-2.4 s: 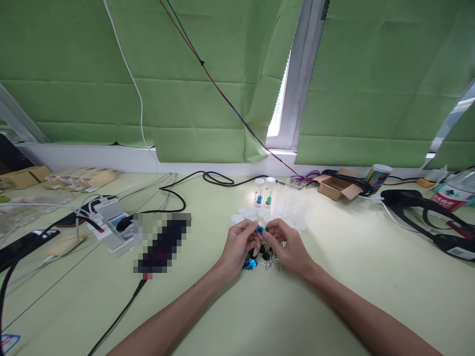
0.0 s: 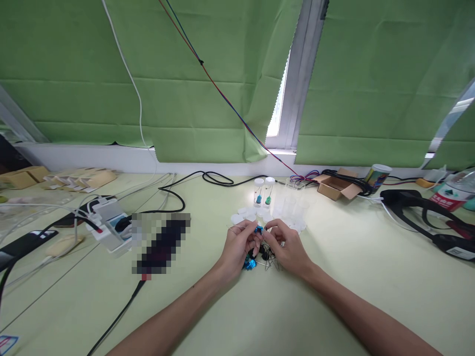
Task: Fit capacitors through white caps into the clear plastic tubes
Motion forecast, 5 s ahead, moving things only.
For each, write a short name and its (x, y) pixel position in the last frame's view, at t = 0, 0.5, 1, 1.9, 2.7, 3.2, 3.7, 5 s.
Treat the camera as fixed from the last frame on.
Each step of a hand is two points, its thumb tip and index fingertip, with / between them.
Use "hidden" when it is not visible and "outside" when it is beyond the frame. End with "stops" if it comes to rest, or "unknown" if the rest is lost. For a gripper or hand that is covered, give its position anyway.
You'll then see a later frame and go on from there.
right hand: (265, 232)/(267, 233) (267, 229)/(273, 244) (264, 234)/(265, 232) (265, 231)/(265, 236) (267, 228)/(272, 244) (265, 234)/(265, 237) (268, 229)/(273, 247) (265, 234)/(265, 237)

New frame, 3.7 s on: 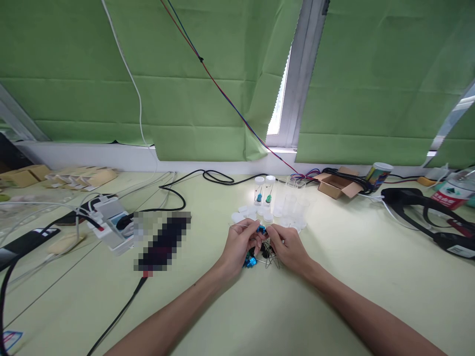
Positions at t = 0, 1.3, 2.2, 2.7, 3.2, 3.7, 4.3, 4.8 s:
right hand: (268, 227)/(274, 245) (265, 232)/(265, 235) (265, 232)/(266, 237) (268, 227)/(271, 241) (265, 231)/(265, 236) (268, 227)/(276, 246) (270, 223)/(275, 246) (265, 232)/(266, 231)

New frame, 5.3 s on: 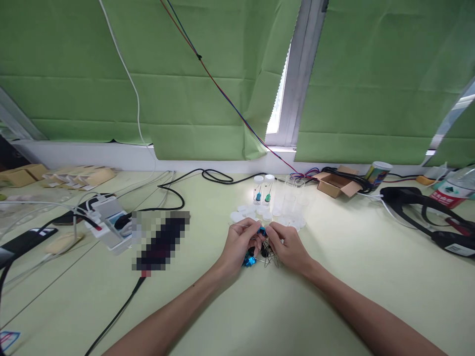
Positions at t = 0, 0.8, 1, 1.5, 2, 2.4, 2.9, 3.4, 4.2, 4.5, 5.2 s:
blue capacitor with wire lead: (263, 231) (259, 227) (259, 227) (260, 227) (260, 227) (262, 228) (261, 230) (258, 226) (258, 225) (254, 222) (253, 225)
left hand: (262, 222)/(261, 234) (258, 218)/(257, 229) (259, 218)/(257, 231) (260, 220)/(259, 231) (261, 219)/(257, 232) (262, 221)/(258, 234) (264, 224)/(259, 234) (257, 216)/(261, 224) (259, 218)/(259, 223) (256, 215)/(253, 219) (255, 216)/(256, 218)
right hand: (267, 228)/(273, 244) (263, 233)/(264, 228) (264, 232)/(265, 229) (265, 230)/(266, 230) (265, 230)/(264, 233) (265, 229)/(264, 234) (265, 229)/(265, 240) (265, 226)/(267, 237) (269, 223)/(269, 238) (268, 228)/(264, 228) (266, 233)/(256, 229)

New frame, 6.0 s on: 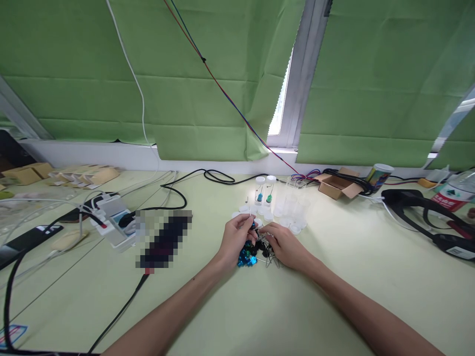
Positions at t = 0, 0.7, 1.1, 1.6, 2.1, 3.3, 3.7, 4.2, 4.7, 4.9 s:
left hand: (257, 217)/(258, 220) (255, 215)/(258, 219) (255, 215)/(257, 220) (255, 215)/(257, 220) (255, 216)/(258, 221) (256, 213)/(259, 221) (263, 221)/(264, 223) (265, 226)/(265, 225) (264, 222)/(265, 224) (268, 226)/(270, 228)
right hand: (269, 236)/(258, 235) (270, 233)/(260, 234) (271, 233)/(261, 235) (275, 230)/(263, 226) (275, 230)/(262, 228) (275, 230)/(265, 227) (275, 230)/(266, 227) (274, 230)/(266, 228) (280, 216)/(272, 212) (278, 217)/(275, 206)

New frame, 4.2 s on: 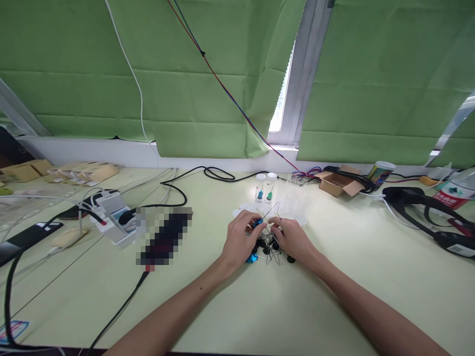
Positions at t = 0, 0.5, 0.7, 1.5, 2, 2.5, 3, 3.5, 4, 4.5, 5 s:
blue capacitor with wire lead: (259, 222) (258, 222) (261, 225) (264, 228) (260, 224) (270, 220) (272, 223) (271, 227) (270, 228) stops
clear plastic tube: hidden hidden hidden hidden hidden (280, 192) (280, 192) (280, 192) (278, 192) (265, 184) (232, 199)
left hand: (265, 223)/(265, 223) (265, 219)/(265, 222) (268, 224)/(271, 225) (268, 230)/(273, 231) (265, 226)/(270, 225) (256, 214)/(258, 213) (272, 188)/(278, 182) (280, 192)/(280, 193) (281, 190)/(276, 193) (272, 183)/(263, 183) (238, 203)/(231, 193)
right hand: (275, 227)/(267, 225) (280, 213)/(272, 209) (278, 215)/(275, 204) (281, 215)/(278, 216) (277, 219)/(277, 224) (287, 211)/(287, 217) (284, 213)/(285, 220) (280, 216)/(280, 224) stops

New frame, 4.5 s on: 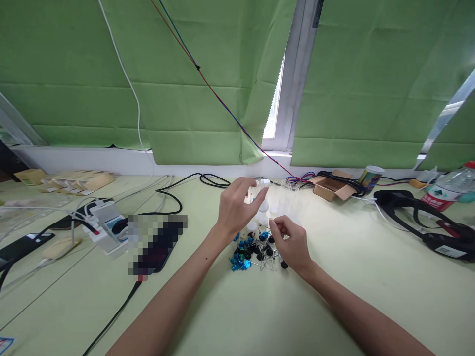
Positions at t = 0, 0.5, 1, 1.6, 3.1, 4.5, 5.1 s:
blue capacitor with wire lead: (264, 235) (262, 236) (261, 235) (260, 232) (256, 226) (248, 231) (246, 234)
clear plastic tube: (257, 191) (225, 206) (228, 217) (236, 217) (245, 229) (248, 231) (249, 232)
left hand: (265, 189)/(256, 190) (232, 210)/(225, 200) (236, 214)/(227, 198) (243, 220)/(242, 209) (246, 232)/(251, 224) (245, 235)/(252, 224) (250, 234)/(253, 228)
right hand: (272, 223)/(272, 231) (271, 224)/(272, 233) (270, 224)/(272, 233) (274, 217)/(276, 228) (279, 213)/(281, 224) (267, 223)/(273, 234) (262, 226)/(270, 237)

